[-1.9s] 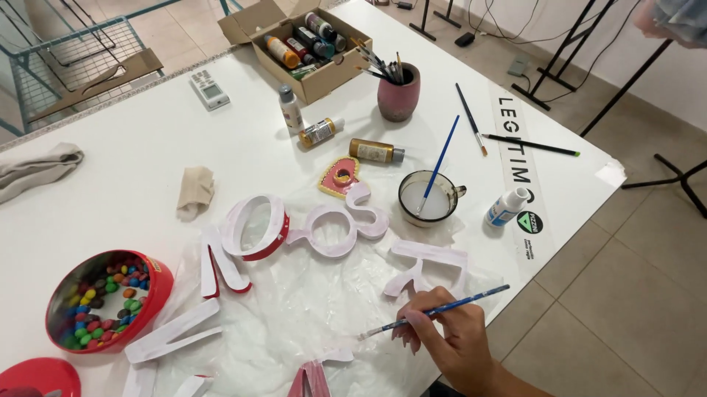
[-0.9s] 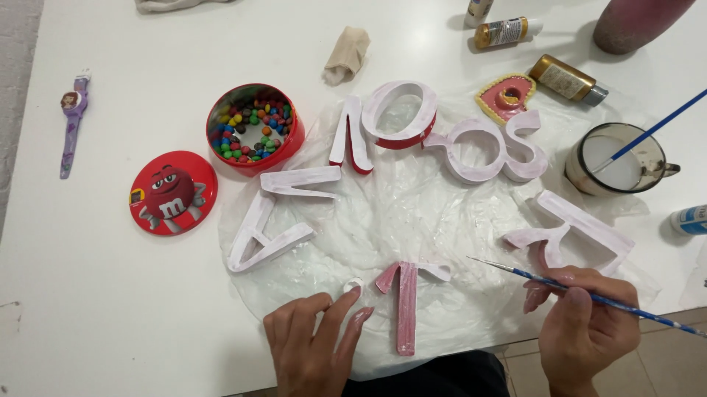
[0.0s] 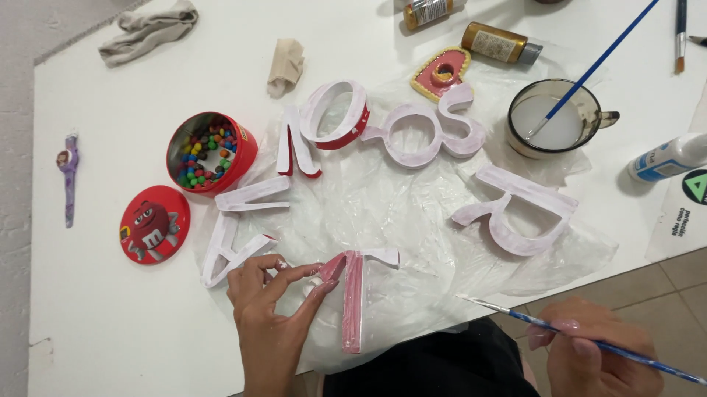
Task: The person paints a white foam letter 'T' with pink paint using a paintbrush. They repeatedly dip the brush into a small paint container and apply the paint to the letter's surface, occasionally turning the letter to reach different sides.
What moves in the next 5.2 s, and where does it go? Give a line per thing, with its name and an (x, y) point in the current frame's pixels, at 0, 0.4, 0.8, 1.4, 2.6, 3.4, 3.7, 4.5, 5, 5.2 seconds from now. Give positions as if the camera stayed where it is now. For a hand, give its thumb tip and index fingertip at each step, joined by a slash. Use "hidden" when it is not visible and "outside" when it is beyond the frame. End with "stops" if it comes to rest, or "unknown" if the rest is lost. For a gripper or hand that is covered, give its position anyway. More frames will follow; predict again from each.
blue paint-flecked paintbrush: (574, 337) (599, 336) (590, 333) (555, 315) (515, 295) (402, 225) (400, 232) (509, 274) (445, 300) (431, 293)
pink and white foam letter T: (352, 294) (328, 289) (332, 277) (353, 246) (365, 247) (385, 249) (384, 255) (364, 251) stops
left hand: (328, 280)/(318, 267) (312, 254)/(312, 224) (318, 236)/(318, 216) (364, 204)/(367, 198) (343, 253)/(356, 217) (374, 265)/(370, 222) (375, 267)/(370, 225) (299, 308)/(272, 285) (300, 300)/(277, 282) (267, 294)/(304, 273)
right hand: (578, 333)/(568, 327) (618, 341)/(599, 328) (598, 344)/(580, 328) (600, 365)/(570, 320) (505, 307)/(475, 291) (409, 225)/(402, 234) (408, 237)/(392, 233) (507, 348)/(487, 329) (431, 351)/(428, 346) (415, 360)/(430, 353)

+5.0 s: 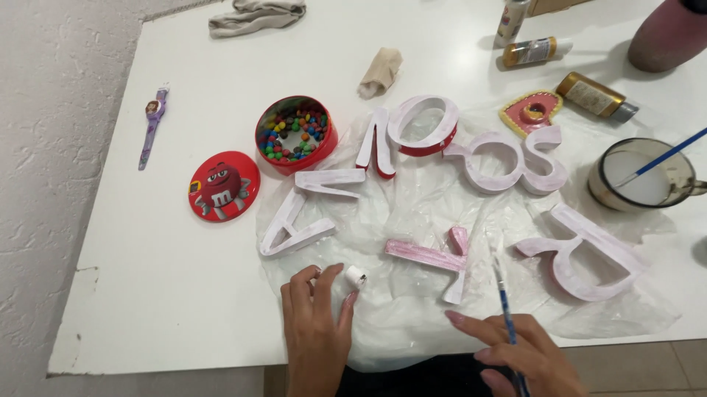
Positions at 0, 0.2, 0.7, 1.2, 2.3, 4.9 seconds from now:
blue paint-flecked paintbrush: (508, 320) (509, 307) (529, 328) (513, 354) (480, 352) (677, 353)
small white paint cap: (355, 277) (356, 277) (360, 277) (369, 300) (385, 308) (308, 295)
left hand: (350, 291)/(338, 268) (322, 277)/(359, 267) (368, 285)/(349, 231) (381, 307)/(368, 284) (380, 307)/(378, 307) (321, 304)/(263, 267)
right hand: (486, 366)/(485, 360) (490, 363)/(497, 363) (522, 360)/(518, 329) (515, 359)/(494, 338) (462, 348)/(443, 343) (692, 350)/(663, 341)

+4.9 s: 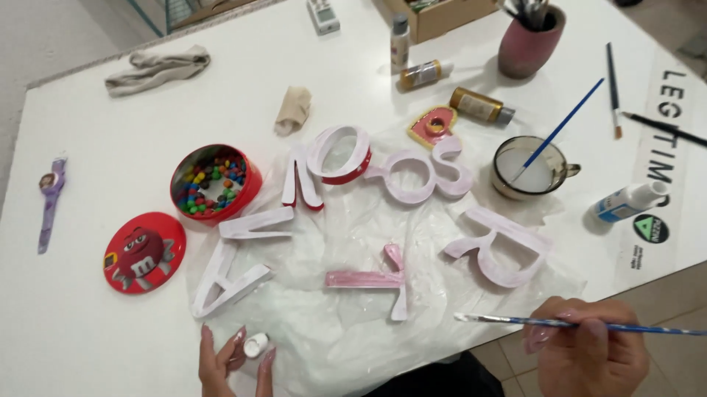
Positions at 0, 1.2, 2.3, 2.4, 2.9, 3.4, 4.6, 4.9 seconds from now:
blue paint-flecked paintbrush: (580, 324) (481, 311) (486, 299) (483, 299) (483, 295) (487, 294) (485, 292) (489, 297)
pink and white foam letter T: (369, 280) (375, 284) (390, 281) stops
left hand: (275, 352)/(203, 330) (373, 308)/(367, 282) (393, 295)/(401, 263) (393, 294)/(401, 263) (393, 295)/(400, 264) (396, 294)/(398, 265) stops
right hand: (588, 319)/(569, 316) (472, 307)/(460, 296) (478, 294)/(467, 289) (475, 294)/(463, 289) (479, 288)/(460, 284) (481, 284)/(463, 281) (480, 283)/(462, 281) (483, 287)/(462, 287)

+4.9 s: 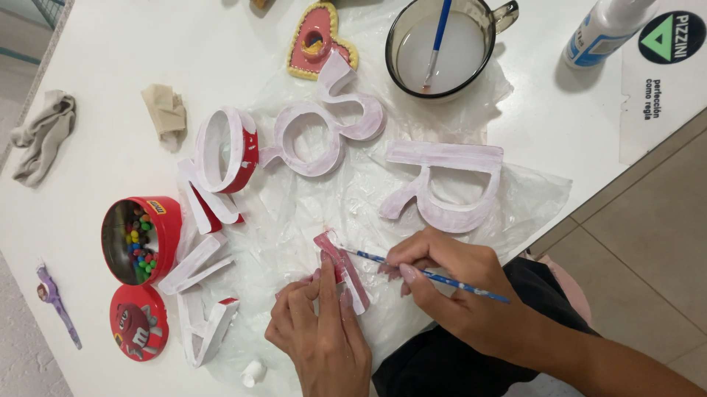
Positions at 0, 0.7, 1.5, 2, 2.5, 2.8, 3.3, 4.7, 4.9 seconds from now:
blue paint-flecked paintbrush: (423, 273) (423, 274) (424, 287) (415, 277) (414, 276) (411, 272) (414, 275) (420, 298) (426, 304)
right hand: (407, 270)/(391, 269) (408, 269)/(392, 273) (411, 280)/(398, 289) (404, 271)/(390, 271) (400, 265)/(391, 271) (398, 263)/(387, 261) (400, 267)/(386, 263) (403, 286)/(401, 291) (411, 290)/(407, 304)

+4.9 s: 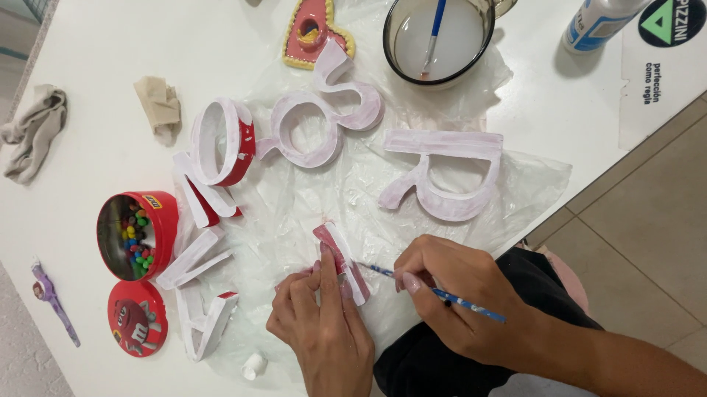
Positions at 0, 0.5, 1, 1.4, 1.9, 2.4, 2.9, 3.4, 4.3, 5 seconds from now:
blue paint-flecked paintbrush: (425, 289) (416, 289) (409, 281) (414, 286) (446, 291) (461, 309) (433, 318) (453, 329) (443, 333) (459, 333)
pink and white foam letter T: (334, 268) (335, 270) (332, 270) (319, 282) (327, 276) (330, 273) (332, 272) (333, 271) (333, 273) (331, 289)
left hand: (339, 288)/(325, 251) (326, 263)/(328, 244) (315, 257)/(327, 242) (335, 294)/(324, 250) stops
right hand: (411, 274)/(407, 289) (406, 279)/(397, 289) (397, 271)/(387, 278) (406, 282)/(391, 287) (431, 277)/(417, 293) (444, 298)/(427, 292) (425, 312)/(407, 306) (440, 322)/(420, 320) (430, 339)/(415, 329) (456, 323)/(437, 324)

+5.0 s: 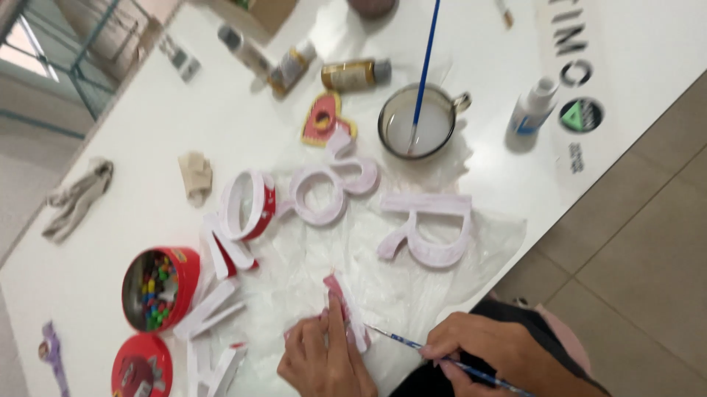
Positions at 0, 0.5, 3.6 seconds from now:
blue paint-flecked paintbrush: (447, 361) (440, 363) (467, 309)
pink and white foam letter T: (338, 318) (334, 317) (317, 332)
left hand: (342, 331)/(332, 294) (329, 320)/(326, 291) unknown
right hand: (445, 352)/(428, 354) (451, 381)/(440, 372) (484, 300)/(468, 302)

